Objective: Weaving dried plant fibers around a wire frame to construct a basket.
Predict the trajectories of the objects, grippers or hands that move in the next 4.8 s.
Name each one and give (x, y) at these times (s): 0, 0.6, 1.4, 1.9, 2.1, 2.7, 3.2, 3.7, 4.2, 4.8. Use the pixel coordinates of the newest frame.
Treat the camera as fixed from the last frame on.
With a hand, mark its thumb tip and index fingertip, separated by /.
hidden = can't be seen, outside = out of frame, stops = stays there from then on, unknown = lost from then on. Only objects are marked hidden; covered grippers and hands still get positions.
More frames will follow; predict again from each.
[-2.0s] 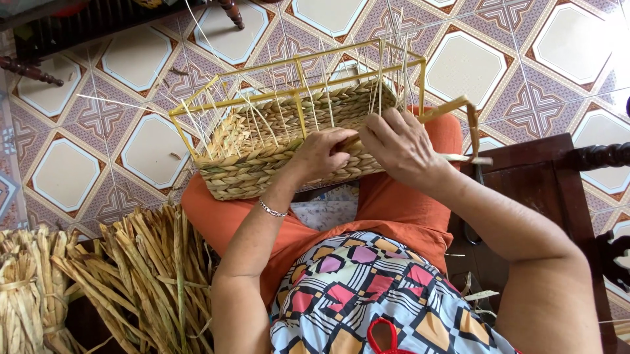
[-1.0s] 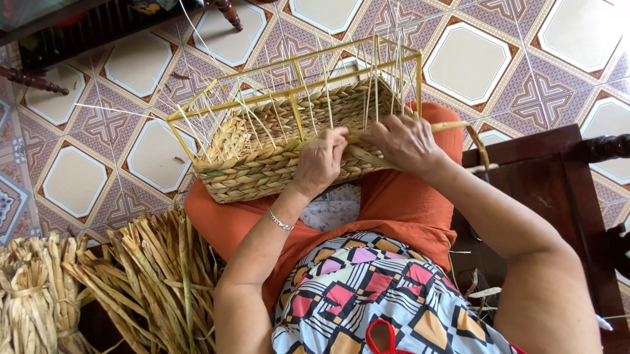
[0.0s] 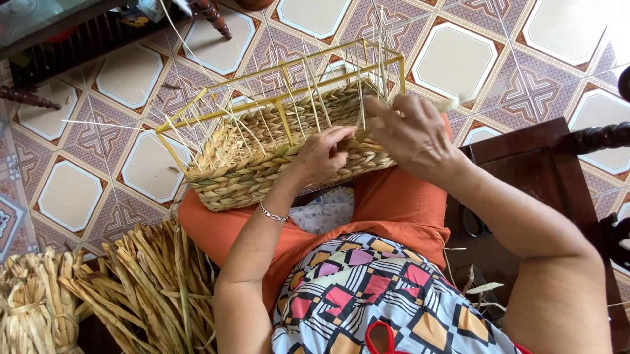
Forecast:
left hand: (343, 147)/(354, 133) (348, 140)/(350, 130) (348, 124)/(352, 113) (360, 152)/(358, 143) (381, 156)/(365, 148) (354, 140)/(355, 138) (359, 123)/(347, 91) (366, 130)/(370, 131) (387, 145)/(371, 143) (365, 132)/(364, 129)
right hand: (378, 122)/(387, 125) (382, 124)/(390, 123) (371, 164)/(382, 153) (375, 131)/(371, 127) (379, 131)/(386, 129) (370, 131)/(384, 126) (441, 135)/(459, 138) (407, 146)/(412, 144) (398, 117)/(410, 119) (382, 127)/(399, 116)

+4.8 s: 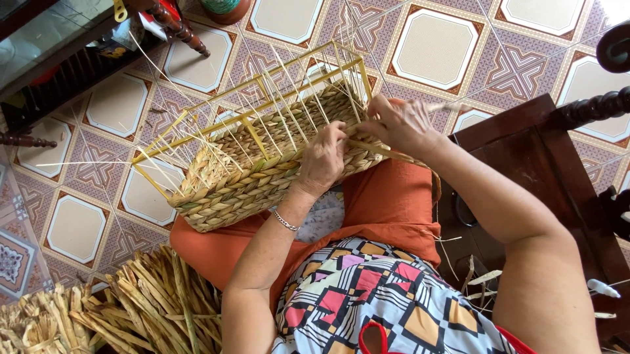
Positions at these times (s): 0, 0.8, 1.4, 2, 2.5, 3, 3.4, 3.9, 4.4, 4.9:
woven basket on yellow wire frame: (264, 145) (263, 149) (258, 149) (267, 143) (266, 142) (269, 140) (270, 145) (253, 153) (251, 150) (249, 146)
long dried fiber strand: hidden hidden hidden hidden hidden hidden (176, 245) (320, 166) (480, 116) (518, 88)
left hand: (344, 134)/(343, 132) (352, 141)/(361, 129) (357, 132)/(355, 128) (332, 132)/(328, 114) (166, 291)/(154, 296) (161, 293)/(155, 298) (186, 257)/(177, 259) (309, 188)/(300, 188) (333, 142)/(329, 131) (344, 127)/(338, 126)
right hand: (360, 127)/(376, 114) (391, 121)/(395, 118) (366, 127)/(374, 120) (375, 115)/(379, 114) (367, 104)/(368, 104) (369, 104)/(372, 103) (368, 106)/(371, 105) (350, 154)/(343, 144) (513, 48)/(496, 40) (461, 51)/(456, 64)

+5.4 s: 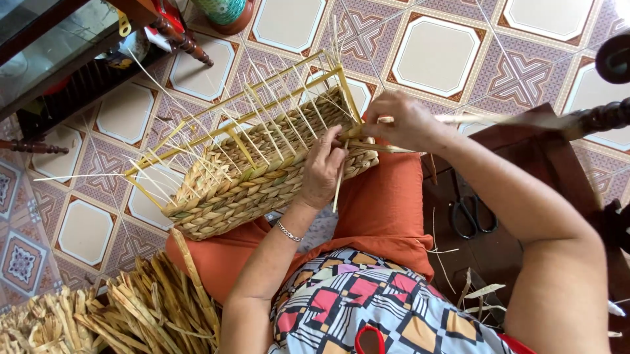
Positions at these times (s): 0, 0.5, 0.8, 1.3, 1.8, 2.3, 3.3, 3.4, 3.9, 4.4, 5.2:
woven basket on yellow wire frame: (252, 154) (251, 156) (250, 157) (251, 157) (251, 163) (252, 161) (248, 160) (249, 149) (266, 127) (284, 170) (271, 169)
long dried fiber strand: (472, 120) (496, 97) (498, 118) (502, 107) (504, 135) (504, 148) (399, 131) (389, 128) (286, 209) (314, 241) (349, 159)
left hand: (345, 149)/(341, 152) (340, 144)/(339, 146) (342, 123)/(329, 101) (349, 134)/(352, 119) (346, 127)/(345, 131) (348, 121)/(349, 126) (348, 109)/(342, 126) (326, 97)/(321, 115) (174, 157)/(178, 175) (221, 212)/(221, 221) (231, 213)/(238, 214)
right hand: (365, 131)/(369, 129) (350, 130)/(361, 125) (368, 137)/(372, 123) (383, 93)/(391, 90) (355, 114)/(348, 108) (374, 103)/(370, 105) (422, 73)/(394, 93) (402, 73)/(389, 87) (357, 98)/(358, 97) (368, 170)/(390, 162) (261, 181)/(277, 175)

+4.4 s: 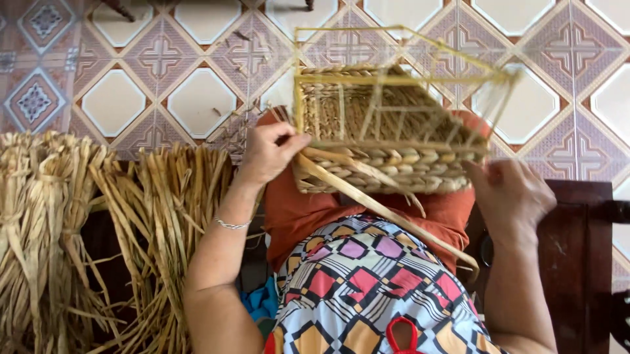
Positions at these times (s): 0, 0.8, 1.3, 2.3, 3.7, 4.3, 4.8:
long dried fiber strand: (379, 207) (472, 147) (475, 150) (460, 142) (455, 130) (455, 148) (453, 188)
left hand: (307, 136)/(300, 145) (315, 142)/(315, 148) (321, 145)/(315, 111) (317, 153)/(317, 160) (339, 176)/(343, 158) (339, 150)/(336, 154) (347, 136)/(339, 143)
right hand: (460, 169)/(486, 172) (368, 126)/(384, 129) (378, 140)/(394, 137) (350, 142)/(370, 134) (366, 138)/(366, 138) (367, 150)/(381, 134) (370, 163)/(379, 155)

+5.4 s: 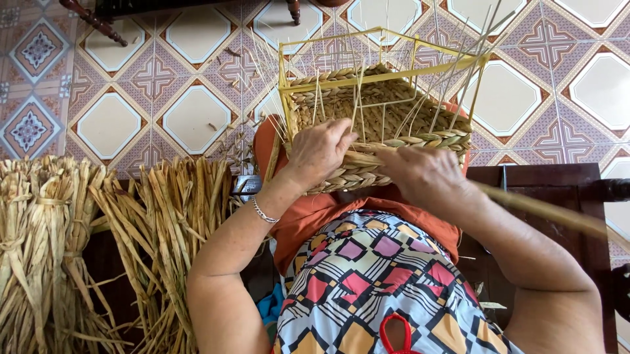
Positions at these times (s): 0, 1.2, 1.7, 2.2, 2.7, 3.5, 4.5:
long dried fiber strand: (492, 194) (492, 121) (457, 182) (456, 158) (445, 199) (375, 152) (518, 102)
left hand: (348, 134)/(347, 134) (344, 151)/(340, 155) (352, 132)/(349, 117) (353, 142)/(360, 138) (372, 163)/(360, 159) (357, 139)/(357, 145) (378, 149)/(379, 137)
right hand: (384, 165)/(385, 158) (365, 143)/(389, 138) (378, 159)/(389, 149) (384, 173)/(393, 164) (389, 141)/(399, 142) (379, 149)/(398, 147) (408, 138)/(410, 147)

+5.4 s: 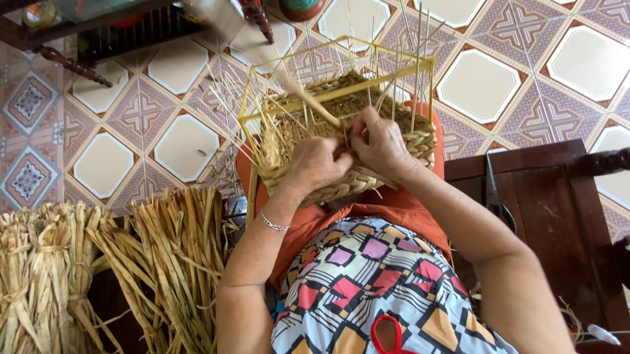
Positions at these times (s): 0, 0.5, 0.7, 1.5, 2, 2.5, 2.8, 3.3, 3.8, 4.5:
long dried fiber strand: (295, 87) (188, 142) (281, 191) (344, 121) (348, 132) (334, 132) (347, 135) (465, 140) (473, 139) (473, 178)
left hand: (342, 155)/(336, 164) (315, 132)/(317, 133) (339, 139)/(336, 139) (349, 143)/(343, 151) (342, 137)/(337, 152) (336, 141)/(328, 151) (337, 141)/(330, 151) (347, 129)/(338, 134) (351, 133)/(347, 133) (354, 157)/(352, 144)
right hand: (359, 133)/(361, 127) (358, 131)/(365, 125) (370, 123)/(375, 122) (423, 129)/(415, 136) (417, 134)/(411, 147) (365, 155)/(379, 138) (390, 143)/(401, 150) (489, 143)/(472, 150) (378, 175)/(376, 162) (376, 139)/(383, 139)

